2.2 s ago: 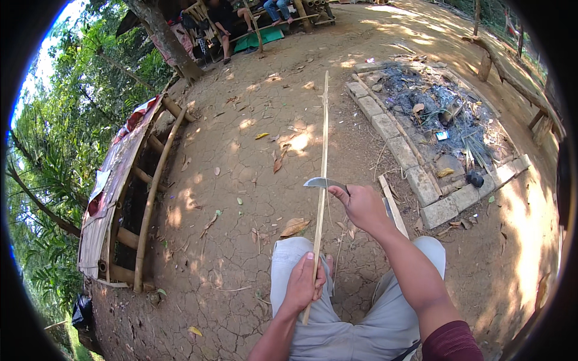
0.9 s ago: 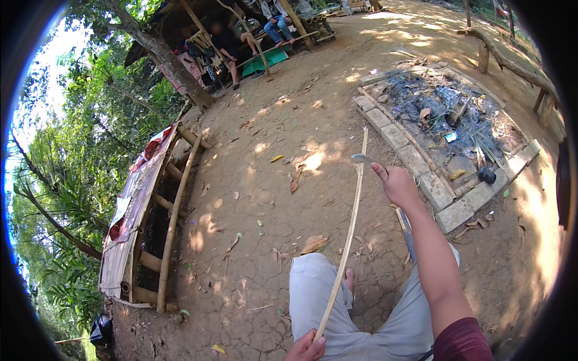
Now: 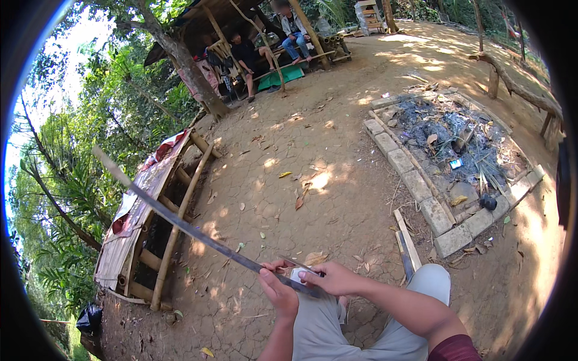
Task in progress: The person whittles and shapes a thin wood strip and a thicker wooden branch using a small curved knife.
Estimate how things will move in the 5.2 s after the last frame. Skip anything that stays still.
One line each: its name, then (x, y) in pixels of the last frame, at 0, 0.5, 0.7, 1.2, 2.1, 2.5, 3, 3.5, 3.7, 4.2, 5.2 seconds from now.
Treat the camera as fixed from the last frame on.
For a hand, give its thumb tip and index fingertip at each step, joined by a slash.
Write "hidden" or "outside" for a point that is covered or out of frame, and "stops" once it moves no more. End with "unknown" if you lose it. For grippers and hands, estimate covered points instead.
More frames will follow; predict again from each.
small curved knife: (312, 270) (327, 246) (346, 226) (377, 200) (327, 275) (324, 274) (328, 267) (328, 266) (329, 266) (327, 273) (347, 210)
long bamboo strip with one dark side: (215, 245) (241, 280) (276, 271) (326, 269) (315, 254) (312, 255) (316, 254) (316, 254) (317, 253) (313, 255) (323, 273)
left hand: (263, 272)/(277, 270) (264, 279)/(279, 276) (289, 307)/(275, 299) (285, 321)/(285, 330) (306, 268)/(314, 272) (306, 270)/(312, 272) (311, 269)/(319, 271) (310, 270)/(319, 271) (310, 270)/(319, 271) (307, 271)/(316, 274) (314, 278)/(322, 287)
right hand: (300, 273)/(306, 283) (311, 259)/(310, 262) (330, 237)/(330, 242) (365, 197)/(358, 215) (320, 281)/(341, 286) (318, 279)/(338, 284) (321, 272)/(342, 278) (320, 271)/(340, 277) (320, 272)/(341, 278) (319, 277)/(340, 281) (346, 217)/(360, 232)

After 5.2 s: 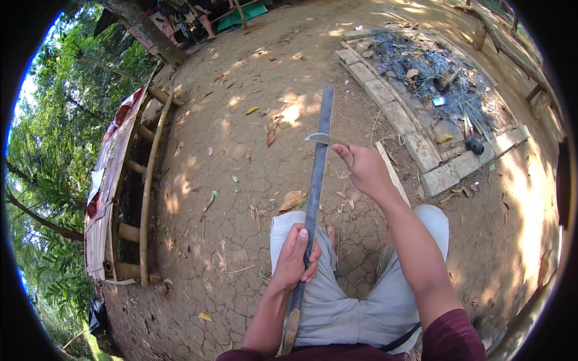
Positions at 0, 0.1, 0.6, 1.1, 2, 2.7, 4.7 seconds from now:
small curved knife: (331, 142) (331, 141) (338, 131) (350, 133) (335, 149) (313, 202) (350, 171)
long bamboo strip with one dark side: (311, 219) (310, 218) (315, 230) (298, 232) (316, 215) (300, 221) (332, 211)
left hand: (301, 228)/(311, 237) (301, 229)/(312, 238) (301, 260)/(311, 267) (288, 254)/(299, 263) (303, 226)/(315, 240) (288, 225)/(307, 242) (315, 222)/(343, 238)
right hand: (331, 150)/(347, 167) (333, 146)/(349, 164) (338, 137)/(355, 160) (347, 138)/(359, 167) (332, 159)/(347, 175) (310, 205)/(329, 213) (331, 174)/(340, 192)

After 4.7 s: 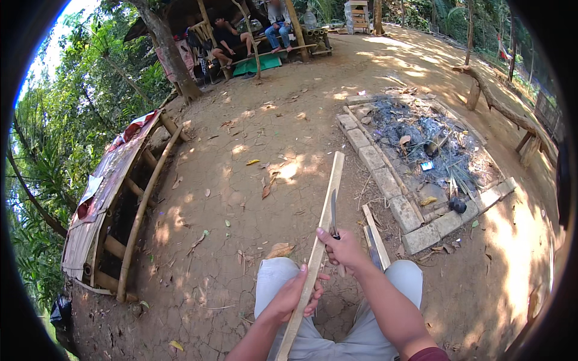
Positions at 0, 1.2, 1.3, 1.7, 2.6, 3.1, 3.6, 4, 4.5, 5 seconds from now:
small curved knife: (334, 227) (301, 254) (300, 254) (298, 257) (301, 251) (330, 210) (300, 249) (310, 232) (316, 224) (316, 218)
long bamboo strip with one dark side: (315, 260) (294, 222) (292, 224) (290, 230) (299, 237) (305, 252) (291, 244) (301, 256) (303, 265) (301, 270)
left hand: (299, 268)/(322, 284) (292, 259)/(300, 270) (292, 260)/(299, 271) (292, 268)/(300, 278) (295, 286)/(301, 295) (280, 329)/(284, 336) (279, 311)/(281, 317) (287, 324)/(289, 332) (276, 336)/(281, 345) (273, 344)/(275, 356)
right hand: (318, 229)/(324, 245) (296, 259)/(314, 266) (295, 259)/(313, 265) (296, 254)/(312, 258) (298, 254)/(313, 260) (332, 211)/(339, 236) (295, 256)/(310, 265) (311, 233)/(323, 246) (317, 225)/(329, 241) (322, 219)/(333, 236)

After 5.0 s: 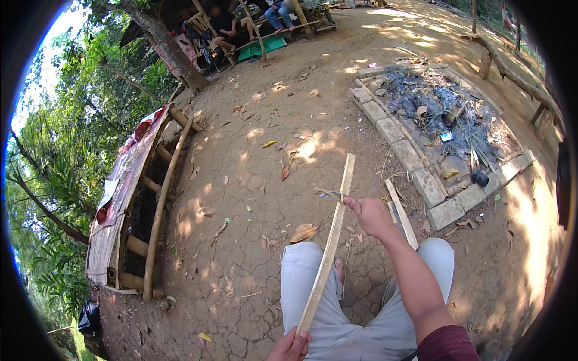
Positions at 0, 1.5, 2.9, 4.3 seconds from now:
small curved knife: (341, 197) (336, 188) (379, 148) (384, 134)
long bamboo strip with one dark side: (329, 253) (331, 175) (355, 219) (355, 238)
left hand: (302, 332)/(304, 343) (327, 202)/(340, 208) (333, 291)/(341, 301) (321, 327)/(327, 337)
right hand: (347, 197)/(360, 214) (339, 196)/(357, 202) (381, 151)/(393, 163) (386, 135)/(399, 156)

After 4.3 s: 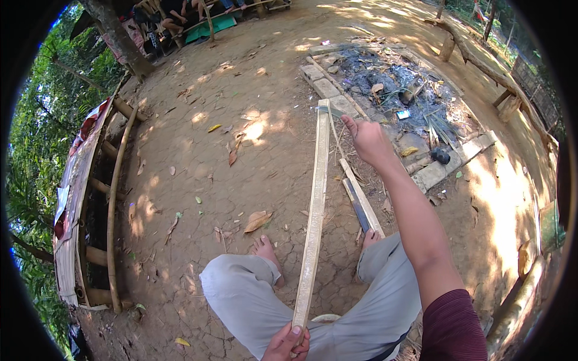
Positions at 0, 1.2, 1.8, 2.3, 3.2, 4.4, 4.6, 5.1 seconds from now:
small curved knife: (340, 114) (318, 181) (307, 193) (312, 180) (298, 202) (304, 194) (314, 178) (365, 131)
long bamboo strip with one dark side: (314, 230) (247, 135) (236, 141) (207, 167) (277, 230) (284, 233) (288, 233) (293, 233)
left hand: (293, 329)/(301, 337) (257, 174)/(269, 169) (270, 184)/(255, 179) (236, 188)/(214, 187) (271, 208)/(285, 218) (283, 214)/(296, 232) (286, 216)/(299, 234) (288, 221)/(302, 243)
right hand: (343, 116)/(357, 137) (298, 186)/(300, 190) (284, 204)/(285, 200) (305, 202)/(300, 189) (290, 214)/(309, 209) (299, 196)/(321, 194) (304, 187)/(327, 183) (358, 133)/(368, 155)

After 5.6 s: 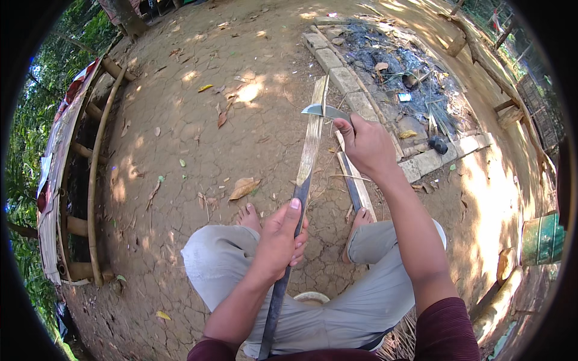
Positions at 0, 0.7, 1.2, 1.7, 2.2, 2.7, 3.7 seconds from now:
small curved knife: (338, 114) (342, 106) (244, 104) (310, 87) (300, 176) (292, 177) (319, 148)
long bamboo strip with one dark side: (296, 209) (297, 206) (199, 224) (225, 244) (240, 180) (167, 124) (249, 181)
left hand: (293, 199)/(305, 226) (289, 195)/(297, 221) (192, 186)/(209, 204) (213, 216)/(231, 235) (234, 130)/(255, 149) (119, 94)/(148, 83) (252, 183)/(252, 196)
right hand: (333, 122)/(352, 136) (342, 107)/(357, 129) (245, 118)/(247, 125) (320, 95)/(292, 121) (277, 184)/(278, 193) (277, 199)/(278, 185) (301, 164)/(312, 149)

